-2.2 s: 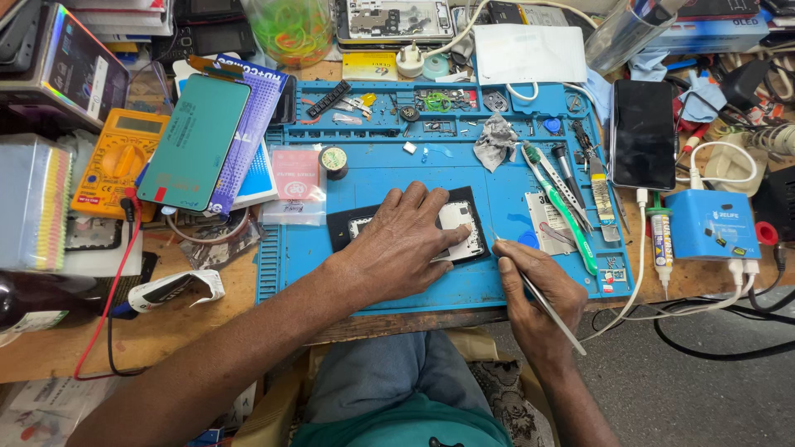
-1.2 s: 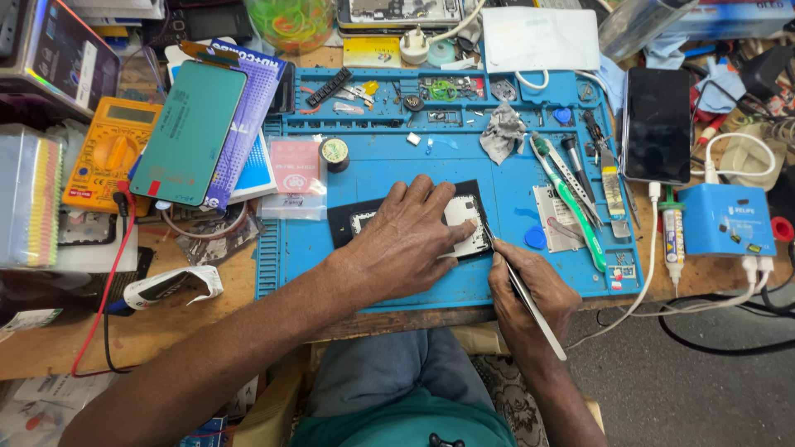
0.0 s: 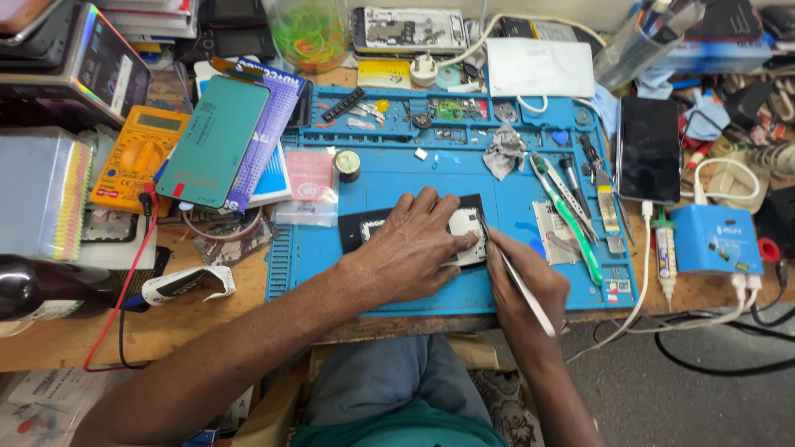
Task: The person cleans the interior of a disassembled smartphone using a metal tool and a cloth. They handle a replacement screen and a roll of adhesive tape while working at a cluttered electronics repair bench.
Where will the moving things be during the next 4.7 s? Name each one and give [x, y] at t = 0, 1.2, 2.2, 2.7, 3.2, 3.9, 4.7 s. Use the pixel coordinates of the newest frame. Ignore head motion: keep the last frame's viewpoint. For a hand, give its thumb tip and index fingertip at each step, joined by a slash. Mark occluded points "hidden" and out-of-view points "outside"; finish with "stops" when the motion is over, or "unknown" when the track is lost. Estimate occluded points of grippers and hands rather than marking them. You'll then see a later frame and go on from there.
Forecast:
metal tweezers: [522, 287] [547, 320] [531, 294] [529, 262] [633, 224] [545, 229] [543, 238]
green-backed replacement screen: [214, 140] [214, 140] [214, 140] [214, 140] [214, 140] [237, 115] [426, 313]
left hand: [454, 273]/[468, 242] [449, 269]/[468, 239] [452, 271]/[464, 245] [455, 270]/[471, 239] [399, 240]/[412, 189] [237, 150]/[209, 127] [404, 305]/[371, 196]
right hand: [491, 251]/[495, 229] [511, 275]/[512, 260] [496, 255]/[501, 238] [491, 230]/[492, 212] [577, 226]/[579, 265] [553, 235]/[573, 227] [579, 258]/[578, 245]

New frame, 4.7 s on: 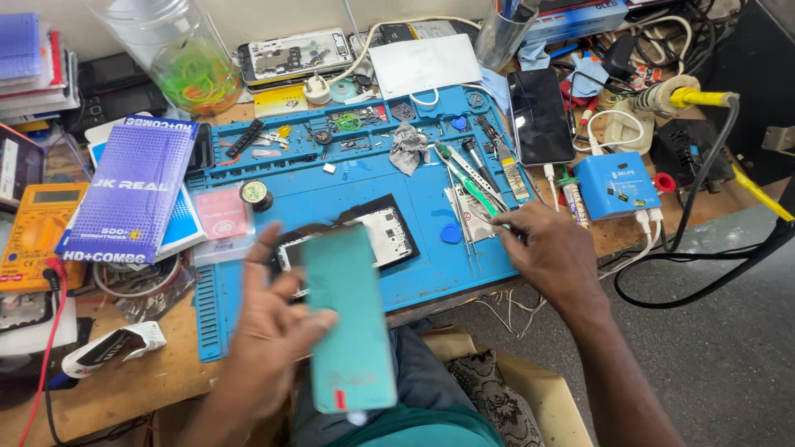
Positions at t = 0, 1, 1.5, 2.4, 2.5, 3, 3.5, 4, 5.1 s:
green-backed replacement screen: [348, 318] [370, 317] [287, 306] [248, 337] [249, 338] [249, 336] [349, 309] [348, 314] [357, 316]
small metal blade: [479, 216] hidden hidden [481, 225] [481, 224] [478, 222] [450, 217] [394, 219] [389, 227]
left hand: [328, 316]/[276, 220] [365, 312]/[357, 238] [289, 272]/[269, 219] [236, 322]/[207, 276] [234, 332]/[203, 288] [234, 320]/[204, 276] [353, 277]/[352, 218] [355, 280]/[357, 231] [358, 287]/[362, 240]
right hand: [501, 231]/[499, 219] [484, 214]/[501, 209] [480, 211]/[495, 206] [506, 253]/[510, 238] [509, 246]/[512, 230] [501, 241]/[504, 227] [478, 234]/[470, 224] [420, 223]/[420, 210] [415, 234]/[412, 219]

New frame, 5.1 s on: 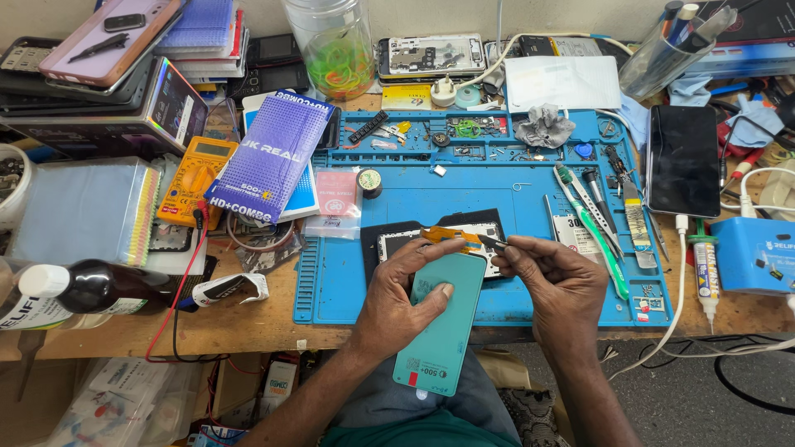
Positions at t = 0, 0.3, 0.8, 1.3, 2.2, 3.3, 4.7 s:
green-backed replacement screen: [440, 322] [440, 325] [437, 333] [438, 333] [446, 325] [454, 331] [453, 344]
small metal blade: [491, 242] [489, 244] [490, 244] [487, 246] [485, 254] hidden [577, 250]
left hand: [446, 293]/[460, 248] [447, 295]/[466, 255] [449, 294]/[466, 253] [448, 294]/[464, 253] [454, 294]/[463, 245] [465, 306]/[463, 234] [467, 308]/[459, 260]
right hand: [512, 254]/[513, 239] [509, 258]/[511, 241] [508, 259]/[511, 245] [503, 261]/[503, 246] [501, 274]/[504, 256] [486, 271]/[489, 252] [492, 302]/[484, 288]

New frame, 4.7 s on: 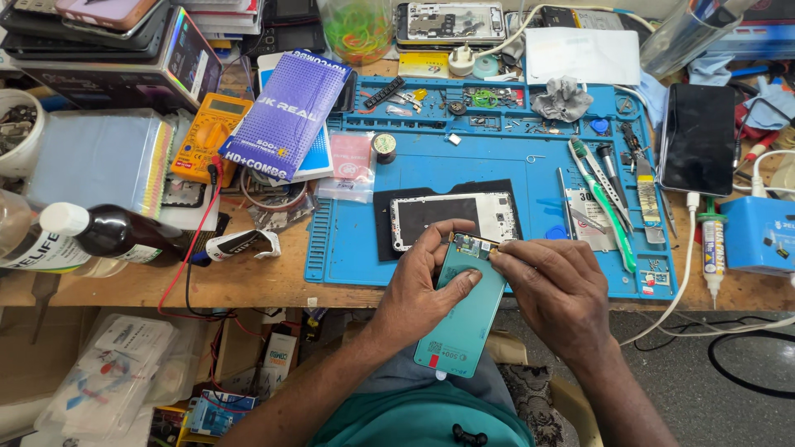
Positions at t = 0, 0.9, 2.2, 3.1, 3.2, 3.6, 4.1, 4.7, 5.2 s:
green-backed replacement screen: [461, 308] [466, 311] [469, 317] [466, 317] [466, 316] [466, 318] [463, 324] [463, 324] [457, 322]
left hand: [477, 273]/[470, 227] [487, 284]/[485, 261] [486, 278]/[491, 262] [475, 263]/[480, 273] [475, 262]/[476, 277] [470, 262]/[470, 285] [473, 260]/[472, 282] [471, 264]/[477, 281] [469, 267]/[475, 271]
right hand: [501, 269]/[495, 254] [506, 251]/[506, 261] [502, 257]/[499, 258] [499, 276]/[493, 266] [497, 277]/[492, 266] [494, 273]/[492, 270] [493, 272]/[491, 275] [500, 277]/[493, 267] [505, 290]/[495, 264]

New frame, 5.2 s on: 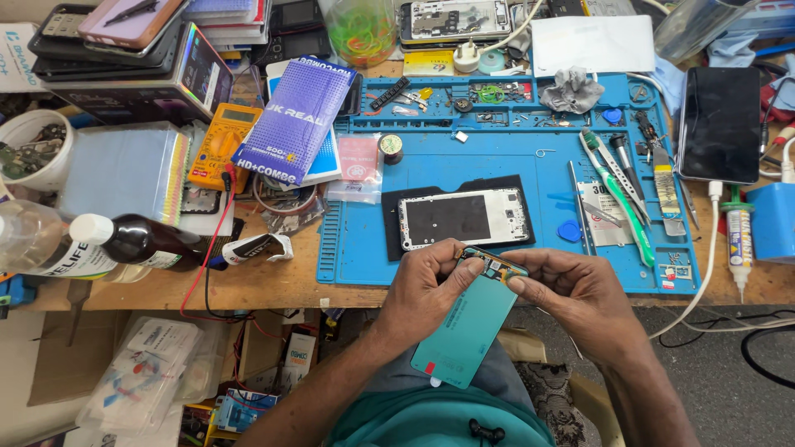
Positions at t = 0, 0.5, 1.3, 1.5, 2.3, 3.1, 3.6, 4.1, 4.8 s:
metal tweezers: [580, 211] [580, 211] [580, 211] [580, 211] [580, 211] [585, 203] [590, 230] [591, 201] [579, 190]
green-backed replacement screen: [468, 319] [376, 260] [240, 118] stops
left hand: [478, 265]/[486, 269] [379, 189]/[382, 191] [417, 252]/[400, 158] [417, 263]/[394, 177] [417, 269]/[388, 187] [421, 278]/[390, 192] [529, 310]/[525, 320] [483, 269]/[498, 203] [485, 256]/[493, 210]
right hand: [517, 286]/[507, 260] [522, 251]/[523, 219] [495, 260]/[502, 182] [500, 257]/[501, 183] [637, 232]/[649, 206] [609, 269]/[620, 232] [562, 299]/[569, 279] [544, 200]/[543, 186] [538, 204]/[535, 192]

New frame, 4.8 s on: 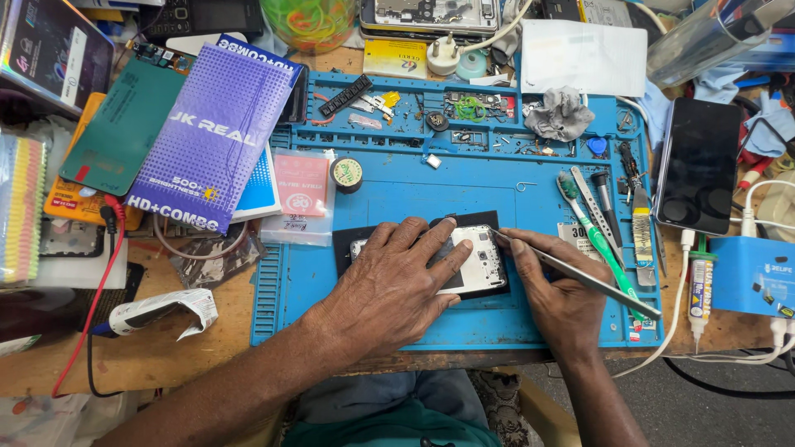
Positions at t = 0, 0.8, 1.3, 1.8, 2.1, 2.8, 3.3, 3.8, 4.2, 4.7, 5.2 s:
metal tweezers: [581, 276] [577, 272] [573, 290] [576, 286] [576, 304] [566, 307] [562, 293] [550, 299] [554, 303] [542, 308] [527, 305]
left hand: [454, 303]/[464, 249] [448, 303]/[463, 249] [451, 300]/[465, 246] [449, 298]/[463, 246] [447, 296]/[463, 244] [451, 297]/[465, 246] [453, 296]/[466, 243] [453, 297]/[464, 244] [452, 299]/[464, 246] [457, 298]/[468, 244] [410, 320]/[413, 262]
right hand: [514, 245]/[511, 230] [512, 244]/[509, 230] [505, 244]/[502, 229] [506, 242]/[502, 227] [504, 244]/[500, 228] [499, 243]/[497, 225] [502, 234]/[498, 221] [501, 235]/[498, 221] [499, 234]/[498, 219] [489, 231]/[490, 217] [483, 231]/[484, 217]

